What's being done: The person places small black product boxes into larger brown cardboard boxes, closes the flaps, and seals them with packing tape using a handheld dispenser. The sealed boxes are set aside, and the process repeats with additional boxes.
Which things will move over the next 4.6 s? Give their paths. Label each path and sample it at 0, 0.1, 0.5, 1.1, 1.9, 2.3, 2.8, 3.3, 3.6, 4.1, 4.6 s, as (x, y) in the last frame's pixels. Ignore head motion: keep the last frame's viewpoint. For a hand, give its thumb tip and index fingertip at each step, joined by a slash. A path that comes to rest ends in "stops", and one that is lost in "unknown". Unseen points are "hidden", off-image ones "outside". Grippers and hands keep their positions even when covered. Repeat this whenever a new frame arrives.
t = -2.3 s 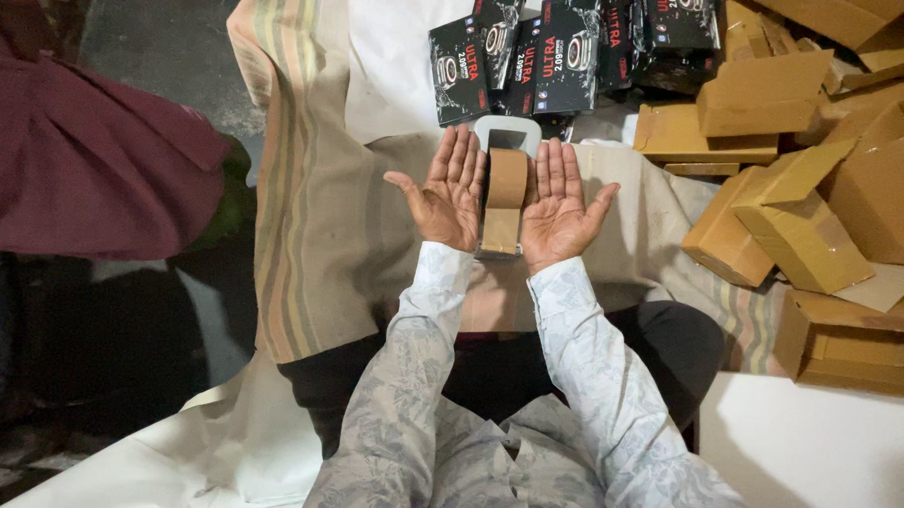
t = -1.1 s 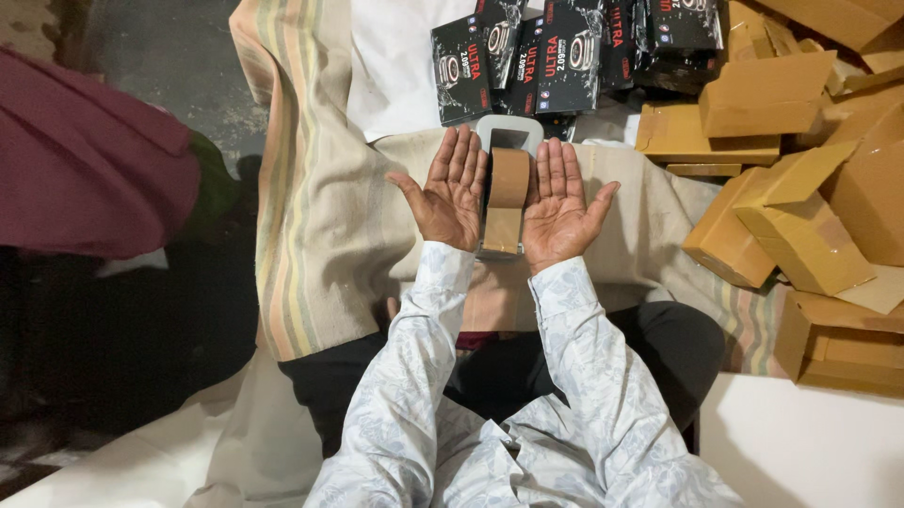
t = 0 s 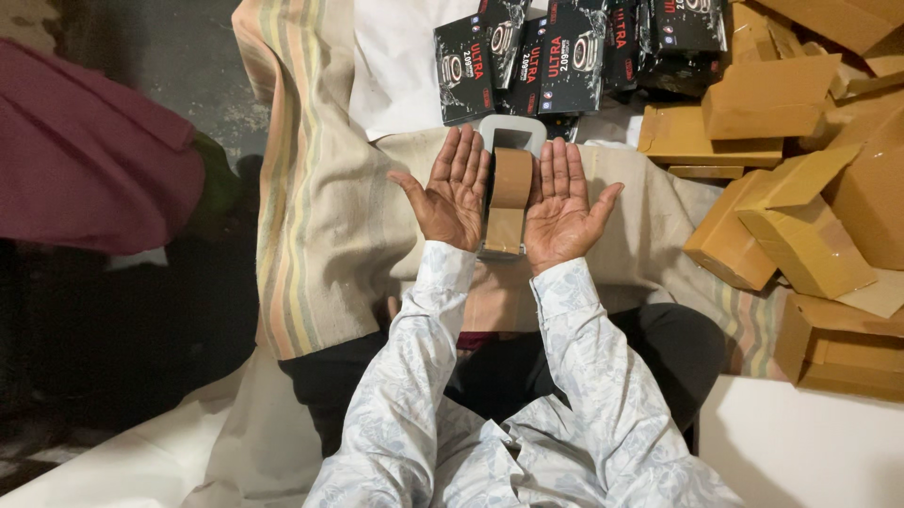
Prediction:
brown cardboard box: (768, 99) (768, 99) (768, 99) (768, 99) (768, 99) (772, 72) (789, 101) (556, 149) (509, 197) (572, 225) (419, 235)
left hand: (387, 175)/(456, 131) (388, 175)/(456, 130) (388, 176)/(456, 132) (388, 174)/(455, 133) (388, 173)/(456, 132) (387, 172)/(452, 132) (394, 168)/(453, 133) (483, 199)/(472, 123) (500, 211)/(440, 145) (562, 250)/(460, 153) (379, 274)/(339, 198)
right hand: (625, 186)/(568, 145) (624, 186)/(568, 146) (624, 187)/(568, 146) (622, 186)/(567, 147) (652, 168)/(602, 138) (723, 118)/(769, 49) (735, 189)/(769, 181) (545, 323)/(541, 295) (526, 301)/(542, 279) (601, 274)/(619, 223) (474, 276)/(479, 268)

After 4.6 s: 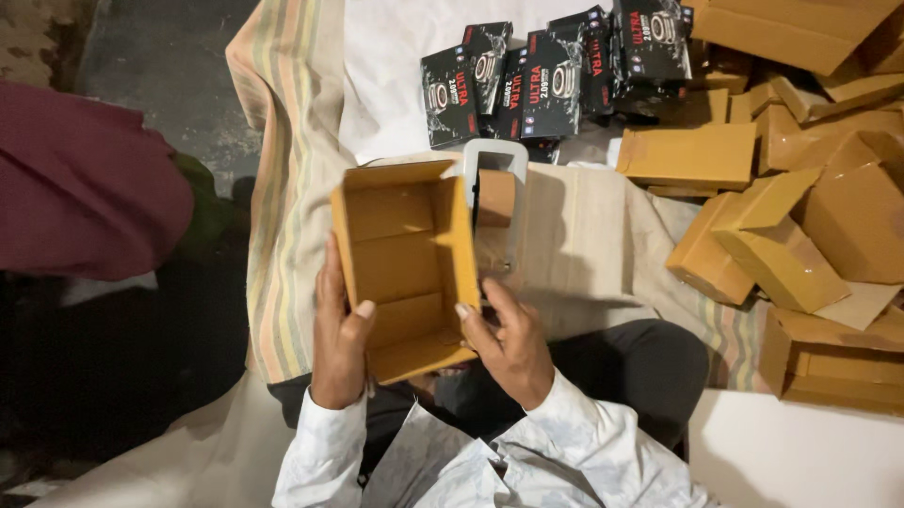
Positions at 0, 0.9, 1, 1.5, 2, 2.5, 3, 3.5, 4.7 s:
brown cardboard box: (405, 271) (385, 243) (388, 244) (382, 250) (379, 268) (375, 262) (377, 268) (369, 265) (558, 345)
black ULTRA product box: (551, 85) (543, 90) (544, 96) (540, 142) (350, 257) (356, 262) (364, 283) (361, 277) (550, 346)
left hand: (367, 309)/(328, 236) (359, 272)/(334, 235) (363, 271)/(340, 235) (360, 271)/(338, 241) (364, 278)/(338, 241) (337, 274)/(334, 239) (362, 277)/(331, 233) (346, 274)/(327, 235) (487, 372)/(456, 315)
right hand: (460, 308)/(464, 300) (564, 128)/(563, 137) (569, 127)/(568, 130) (619, 108)/(617, 90) (370, 206)/(350, 180) (345, 197)/(337, 187) (375, 243)/(373, 238) (419, 326)/(442, 281) (657, 285)/(608, 257)

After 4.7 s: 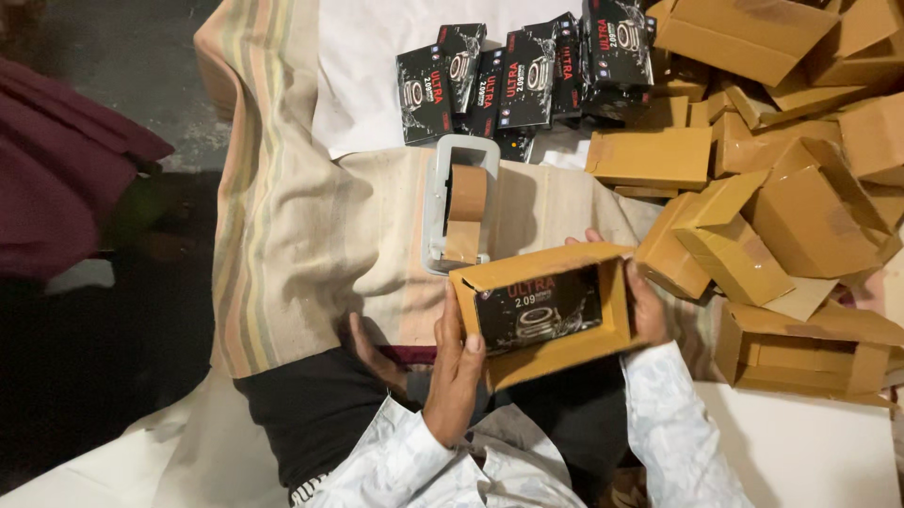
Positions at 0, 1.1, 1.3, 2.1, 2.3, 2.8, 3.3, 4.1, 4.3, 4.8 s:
brown cardboard box: (544, 313) (465, 284) (480, 293) (486, 311) (488, 311) (501, 290) (500, 344) (475, 270) (480, 287) (479, 283)
black ULTRA product box: (538, 310) (462, 283) (465, 295) (470, 314) (469, 312) (492, 293) (490, 352) (460, 275) (467, 288) (464, 282)
left hand: (478, 339)/(446, 289) (347, 293)/(386, 246) (403, 300)/(397, 241) (434, 291)/(429, 247) (456, 277)/(438, 262) (441, 289)/(451, 258) (458, 341)/(450, 288) (411, 273)/(399, 221) (409, 282)/(404, 233) (421, 261)/(400, 230)
right hand: (634, 258)/(588, 236) (550, 282)/(539, 237) (516, 288)/(533, 236) (515, 308)/(547, 236) (520, 299)/(547, 233) (531, 288)/(551, 237) (521, 350)/(544, 288) (547, 277)/(568, 216) (527, 340)/(605, 256) (498, 337)/(502, 332)

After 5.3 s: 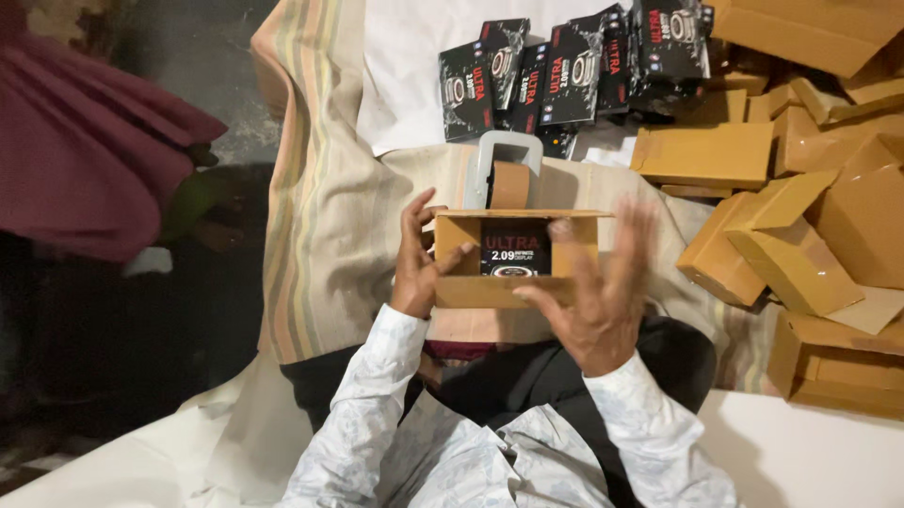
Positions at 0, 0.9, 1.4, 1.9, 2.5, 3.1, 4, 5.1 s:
brown cardboard box: (514, 260) (541, 323) (480, 377) (467, 331) (510, 338) (590, 331) (496, 220) (480, 218)
grey tape dispenser with brown tape: (506, 185) (506, 185) (506, 185) (508, 198) (528, 190) (603, 204) (606, 213) (591, 199)
left hand: (467, 242)/(440, 200) (533, 353)/(480, 274) (482, 385)/(428, 320) (426, 311)/(425, 238) (473, 300)/(479, 210) (559, 294)/(553, 213) (500, 239)/(459, 170) (570, 287)/(565, 208)
right hand: (520, 288)/(564, 225) (587, 307)/(608, 261) (541, 301)/(551, 272) (559, 197)/(540, 179) (568, 196)/(558, 163) (635, 232)/(648, 203) (658, 215)/(625, 197) (603, 238)/(596, 242)

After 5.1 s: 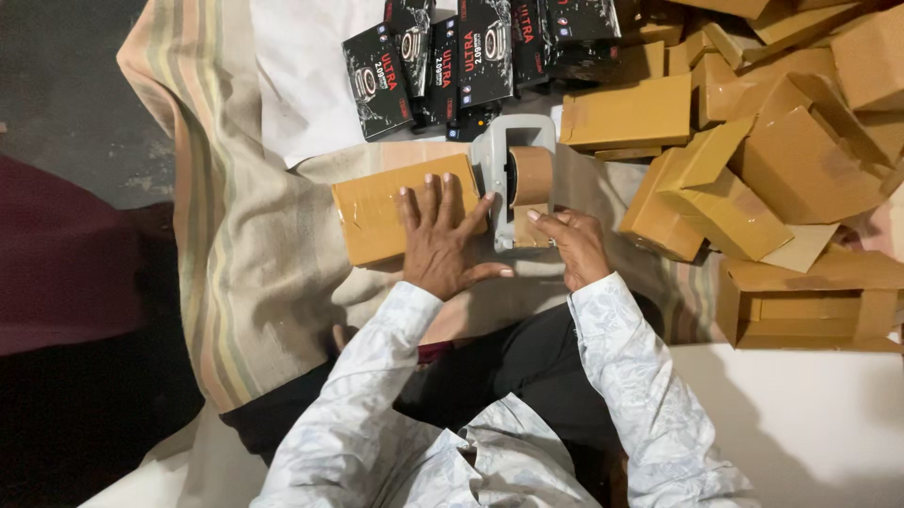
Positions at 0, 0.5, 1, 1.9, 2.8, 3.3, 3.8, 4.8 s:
brown cardboard box: (407, 210) (407, 210) (407, 210) (407, 210) (383, 190) (399, 212) stops
strip of brown packing tape: (531, 226) (533, 223) (535, 260) (525, 308) (383, 216) (394, 206) (391, 202) (387, 204)
left hand: (507, 274)/(490, 193) (511, 268)/(495, 179) (511, 269)/(498, 178) (520, 269)/(514, 183) (389, 260)/(345, 203) (376, 251)/(373, 213) (365, 209)/(386, 207) (371, 206)/(380, 209)
right hand: (536, 218)/(530, 222) (539, 214)/(550, 240) (541, 271)/(538, 288) (519, 297)/(520, 301) (386, 205)/(390, 215) (399, 195)/(406, 207) (394, 194)/(390, 207) (388, 196)/(400, 207)

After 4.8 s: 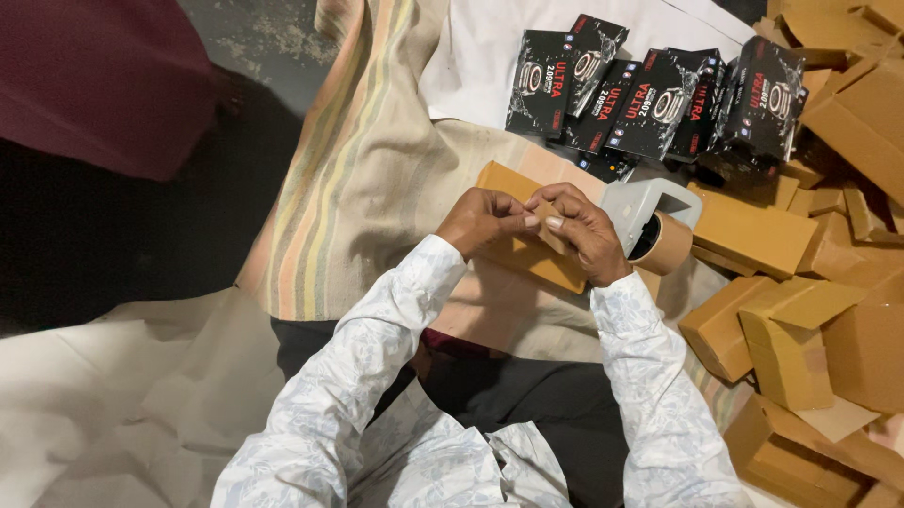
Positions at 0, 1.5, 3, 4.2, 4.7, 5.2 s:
strip of brown packing tape: (551, 226) (541, 236) (541, 241) (541, 241) (541, 241) hidden
left hand: (532, 219)/(530, 223) (522, 229)/(513, 230) (494, 215)/(487, 174) (530, 187)/(517, 170) (507, 279)/(508, 211) (554, 231)/(565, 194)
right hand: (553, 218)/(558, 233) (549, 243)/(579, 224) (501, 277)/(572, 212) (510, 280)/(590, 211) (502, 284)/(574, 209) (503, 265)/(574, 201)

